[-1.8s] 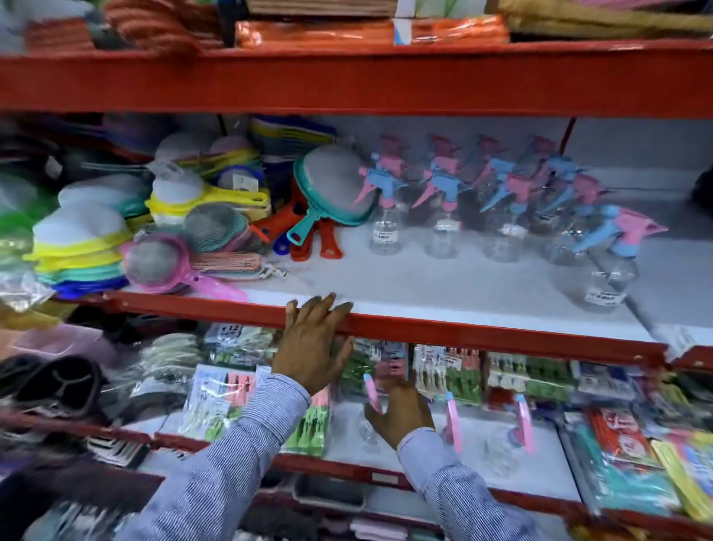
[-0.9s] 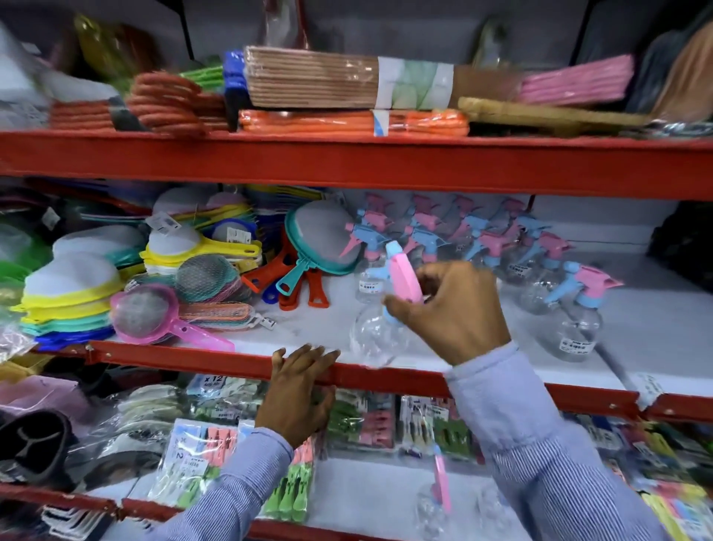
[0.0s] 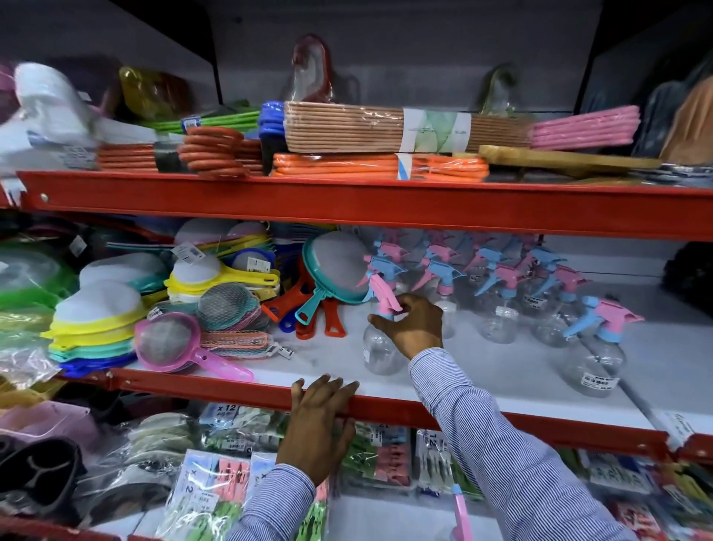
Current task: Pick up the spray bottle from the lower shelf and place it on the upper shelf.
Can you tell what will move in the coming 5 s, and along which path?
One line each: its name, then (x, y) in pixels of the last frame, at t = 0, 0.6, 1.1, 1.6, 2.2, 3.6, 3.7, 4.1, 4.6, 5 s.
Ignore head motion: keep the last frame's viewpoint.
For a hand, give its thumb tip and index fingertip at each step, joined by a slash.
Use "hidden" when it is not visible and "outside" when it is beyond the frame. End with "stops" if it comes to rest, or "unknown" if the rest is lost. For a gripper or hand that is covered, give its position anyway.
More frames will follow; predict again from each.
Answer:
clear spray bottle with pink head: (460, 519) (460, 519) (460, 519) (459, 539) (514, 429) (454, 331) stops
left hand: (350, 423)/(356, 384) (349, 424)/(356, 384) (370, 426)/(362, 390) (415, 425)/(401, 398) (415, 429)/(402, 402) (416, 426)/(404, 400) (416, 426)/(405, 401) (415, 429)/(402, 400) (469, 438)/(454, 403) (460, 440)/(455, 404)
right hand: (369, 318)/(386, 308) (372, 318)/(402, 293) (451, 391)/(460, 386) outside/(464, 535) (501, 425)/(510, 405) (445, 320)/(467, 302) (445, 319)/(467, 302) (460, 335)/(489, 305) (553, 508)/(563, 498) outside/(536, 538)

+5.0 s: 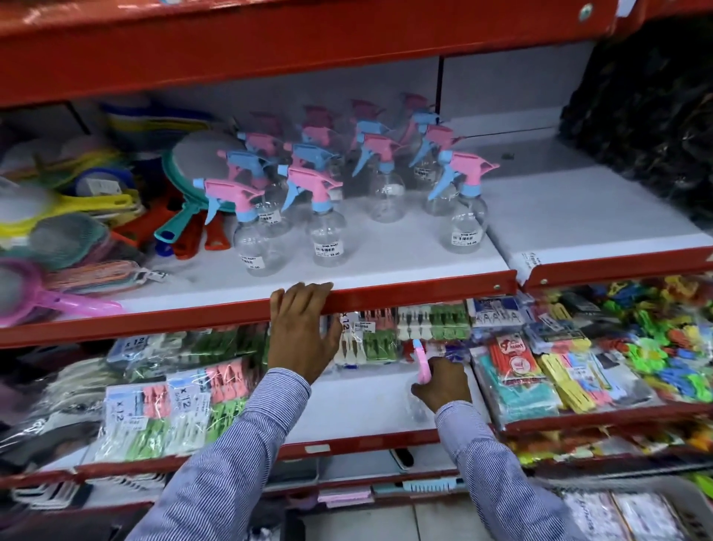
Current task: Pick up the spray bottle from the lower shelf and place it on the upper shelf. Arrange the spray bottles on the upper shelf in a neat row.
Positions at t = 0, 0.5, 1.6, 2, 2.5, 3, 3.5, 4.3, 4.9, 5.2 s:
clear spray bottle with pink head: (421, 384) (400, 258) (383, 215) (384, 216) (386, 213) (394, 212) stops
left hand: (336, 318)/(328, 288) (340, 321)/(328, 290) (336, 323)/(329, 285) (337, 324)/(328, 284) (389, 260)/(365, 242) (394, 250)/(386, 227) (399, 244)/(386, 226) (318, 255)/(295, 235) (324, 251)/(318, 242) (323, 250)/(318, 244)
right hand: (416, 389)/(422, 379) (385, 252)/(396, 232) (372, 201)/(397, 174) (375, 202)/(412, 162) (414, 252)/(421, 235) (413, 250)/(406, 231) (416, 247)/(408, 231) (351, 252)/(356, 228) (348, 254)/(346, 238) (347, 253)/(344, 240)

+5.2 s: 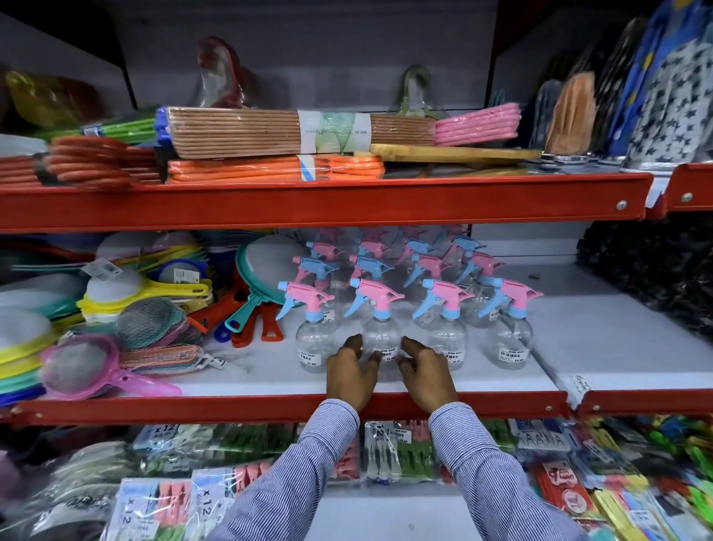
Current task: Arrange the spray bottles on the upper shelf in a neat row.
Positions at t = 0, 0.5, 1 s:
left hand: (380, 354)/(375, 347) (298, 344)/(288, 331) (317, 360)/(304, 339)
right hand: (402, 359)/(398, 345) (356, 358)/(345, 339) (342, 362)/(335, 344)

